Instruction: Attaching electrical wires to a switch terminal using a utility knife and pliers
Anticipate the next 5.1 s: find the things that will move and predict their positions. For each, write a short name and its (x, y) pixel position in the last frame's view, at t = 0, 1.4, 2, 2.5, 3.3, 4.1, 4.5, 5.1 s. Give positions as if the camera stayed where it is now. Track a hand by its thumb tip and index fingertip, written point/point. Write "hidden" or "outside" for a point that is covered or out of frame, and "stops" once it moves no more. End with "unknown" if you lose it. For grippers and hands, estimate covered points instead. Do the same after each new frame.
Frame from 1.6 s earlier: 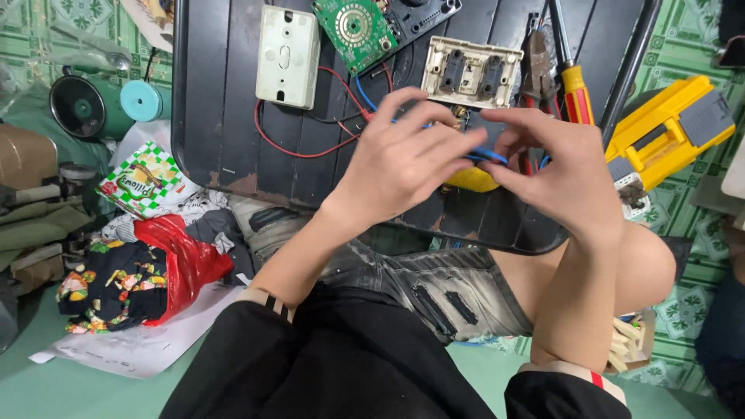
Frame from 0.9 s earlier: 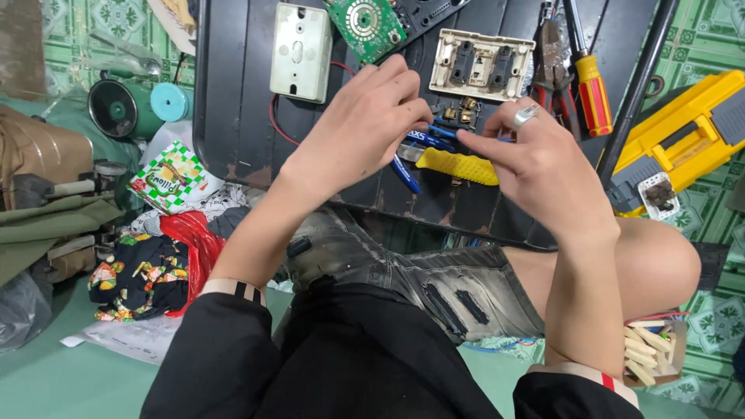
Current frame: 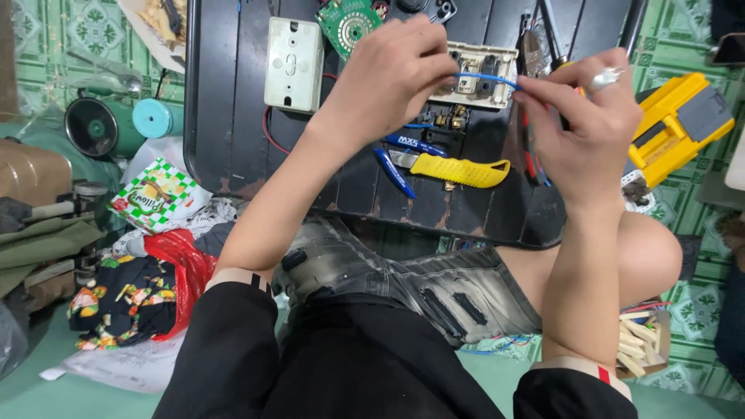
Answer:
short blue wire: (484, 77) (475, 67) (472, 61) (473, 65) (473, 69) (480, 67) (493, 64) (472, 107)
left hand: (450, 74)/(442, 70) (457, 68)/(452, 61) (455, 63)/(451, 55) (456, 63)/(452, 58) (454, 71)/(452, 66) (459, 67)/(459, 60) (441, 55)/(460, 48) (444, 108)/(452, 96)
right hand: (520, 78)/(521, 80) (488, 76)/(493, 75) (486, 74)/(491, 73) (483, 75)/(490, 76) (489, 78)/(492, 75) (497, 72)/(500, 70) (533, 70)/(527, 70) (513, 110)/(508, 111)

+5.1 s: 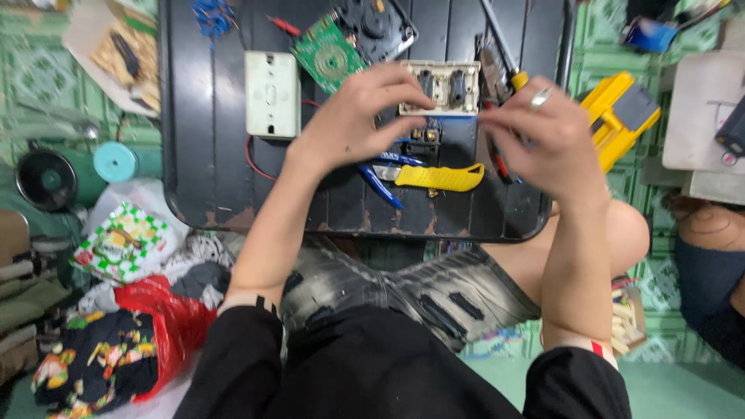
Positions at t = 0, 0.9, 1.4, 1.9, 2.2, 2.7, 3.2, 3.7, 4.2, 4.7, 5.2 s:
short blue wire: (448, 116) (360, 290) (356, 254) (347, 260) (345, 254) (328, 246) (311, 244) (311, 241) (296, 247) (318, 242) (343, 256)
yellow utility knife: (434, 177) (434, 177) (434, 177) (434, 177) (434, 177) (434, 177) (455, 188) (468, 186) (474, 182) stops
blue-handled wire cutters: (382, 171) (382, 171) (382, 171) (382, 171) (382, 171) (382, 171) (382, 171) (382, 171) (342, 186) (397, 233) (416, 240)
left hand: (424, 119)/(429, 109) (343, 296)/(346, 294) (344, 273)/(343, 267) (335, 281)/(338, 277) (332, 278)/(335, 273) (320, 268)/(320, 262) (302, 268)/(305, 263) (297, 259)/(299, 258) (281, 269)/(282, 268) (290, 256)/(296, 254) (344, 251)/(340, 250)
right hand: (484, 116)/(480, 117) (436, 262)/(433, 252) (498, 177)/(504, 179) (496, 172)/(509, 172) (496, 172)/(509, 172) (415, 197)/(427, 195) (447, 214)/(451, 185) (415, 203)/(427, 186) (344, 198)/(355, 193) (405, 252)/(399, 241) (385, 259)/(387, 233)

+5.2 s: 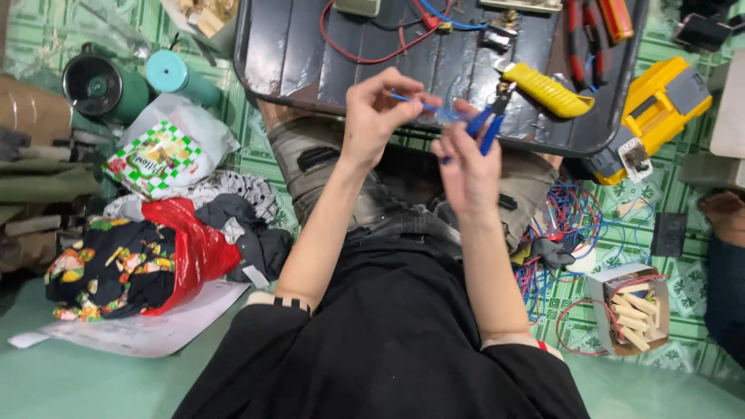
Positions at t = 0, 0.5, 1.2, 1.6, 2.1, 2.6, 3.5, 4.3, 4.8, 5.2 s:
short blue wire: (421, 105) (457, 124) (451, 130) (454, 127) (455, 74) (453, 54) (450, 47) (450, 51) (453, 38) (452, 35)
blue-handled wire cutters: (488, 119) (516, 134) (516, 164) (516, 165) (532, 85) (470, 89) (463, 70) stops
left hand: (423, 100)/(420, 96) (460, 127)/(455, 115) (430, 120)/(446, 117) (426, 113)/(443, 101) (444, 72)/(443, 58) (444, 52)/(431, 46) (443, 48)/(430, 44) (448, 51)/(436, 46) (455, 38)/(442, 33) (455, 30)/(445, 28)
right hand: (455, 130)/(458, 109) (465, 124)/(475, 123) (500, 138)/(499, 139) (500, 135)/(498, 132) (508, 82)/(491, 71) (467, 96)/(456, 76) (461, 71)/(445, 65) (460, 80)/(446, 72) (461, 71)/(446, 73) (461, 70)/(451, 83)

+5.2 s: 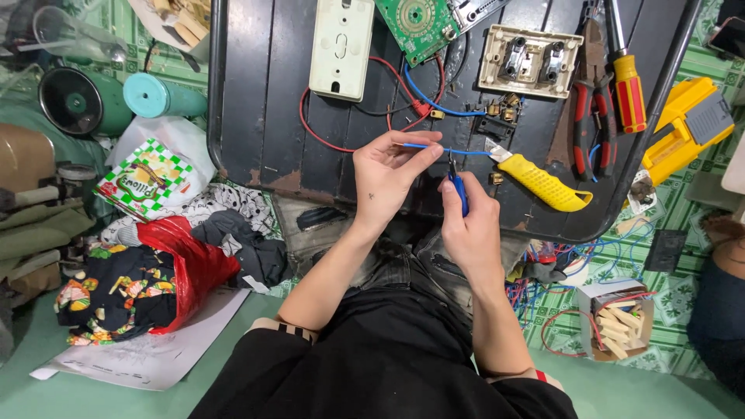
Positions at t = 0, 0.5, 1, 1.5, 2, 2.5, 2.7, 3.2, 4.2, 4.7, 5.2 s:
short blue wire: (442, 150) (424, 139) (412, 138) (430, 148) (431, 149) (434, 131) (429, 130) (436, 152) hidden hidden hidden
blue wire offcut: hidden (612, 203) (626, 226) (638, 246) (639, 216) (550, 150) (517, 126) stops
blue-handled wire cutters: (458, 189) (456, 174) (503, 267) (619, 257) (634, 257) (545, 143) (581, 146) (548, 136) stops
black switch module: (552, 62) (552, 62) (552, 62) (552, 62) (552, 62) (552, 62) (552, 62) (552, 62) (552, 62) (543, 66) (519, 52)
cream switch plate: (531, 62) (531, 62) (531, 62) (531, 62) (531, 62) (531, 62) (531, 62) (531, 62) (528, 56) (523, 61) (512, 65)
left hand: (445, 148)/(435, 140) (449, 141)/(436, 133) (448, 142)/(421, 128) (448, 151)/(434, 148) (446, 153)/(430, 138) (442, 152)/(423, 135) (437, 145)/(440, 128) (443, 148)/(447, 136) (516, 52)/(544, 51) (504, 64)/(520, 45) (500, 70)/(523, 46)
right hand: (451, 181)/(440, 189) (455, 176)/(445, 192) (513, 273)/(521, 260) (625, 242)/(643, 259) (637, 226)/(660, 249) (550, 143)/(565, 120) (577, 149)/(596, 107) (566, 98)/(581, 73) (540, 88)/(557, 18) (539, 82)/(546, 34) (532, 83)/(532, 51)

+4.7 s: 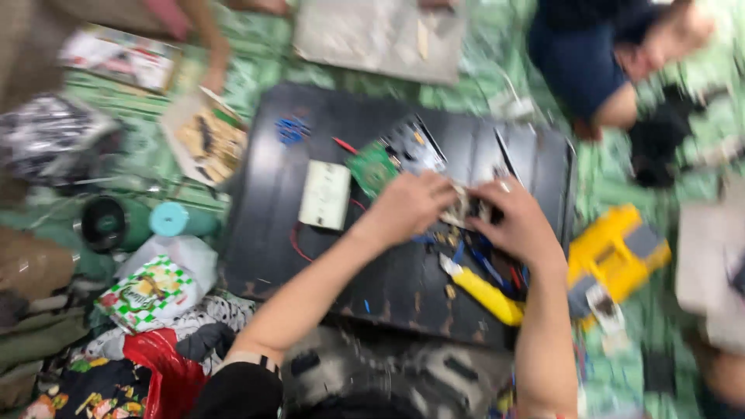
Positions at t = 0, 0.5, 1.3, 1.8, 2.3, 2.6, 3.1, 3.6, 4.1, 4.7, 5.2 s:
black switch module: (475, 208) (458, 198) (473, 201) (464, 197) (457, 199) (468, 198) (462, 200) (461, 200) (412, 153) (404, 146) (408, 153)
cream switch plate: (460, 205) (454, 206) (478, 216) (456, 208) stops
red and yellow screwdriver: (518, 183) (518, 183) (518, 183) (518, 183) (518, 183) (518, 183) (518, 183) (518, 183) (518, 183) (518, 183) (528, 203)
left hand: (443, 208)/(452, 196) (443, 211)/(456, 196) (463, 222)/(473, 208) (457, 204)/(464, 190) (446, 198)/(455, 194) (459, 210)/(461, 195) (456, 204)/(456, 193) (457, 207)/(461, 192) (424, 167)/(419, 148) (410, 162)/(402, 141) (414, 166)/(406, 149)
right hand: (471, 220)/(467, 191) (467, 220)/(463, 199) (450, 222)/(468, 191) (467, 208)/(473, 197) (464, 205)/(462, 194) (475, 201)/(479, 185) (471, 206)/(475, 187) (464, 211)/(473, 193) (548, 184)/(539, 182) (543, 190)/(534, 192) (524, 196)/(525, 200)

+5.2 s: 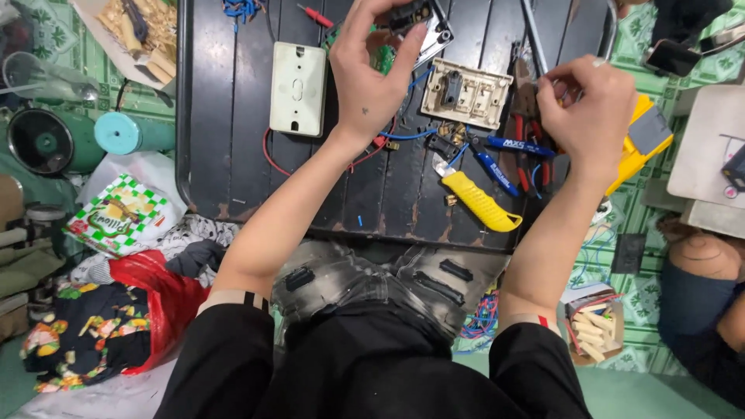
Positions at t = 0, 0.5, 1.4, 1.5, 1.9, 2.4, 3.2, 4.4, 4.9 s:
black switch module: (409, 15) (398, 9) (397, 1) (396, 3) outside (400, 1) outside outside outside
red and yellow screwdriver: (547, 87) (546, 81) (573, 72) (568, 86) (486, 144) (480, 139) (461, 145) (471, 147) (460, 148)
left hand: (419, 32)/(409, 4) (414, 23)/outside (413, 14)/outside (414, 13)/outside (394, 2)/outside (404, 11)/outside (390, 8)/outside (398, 15)/outside (408, 13)/outside
right hand: (550, 75)/(551, 81) (548, 64)/(550, 77) (568, 59)/(571, 64) (569, 60)/(574, 67) (483, 114)/(468, 67) (472, 115)/(454, 67) (453, 122)/(432, 65) (475, 121)/(461, 65) (463, 114)/(455, 63)

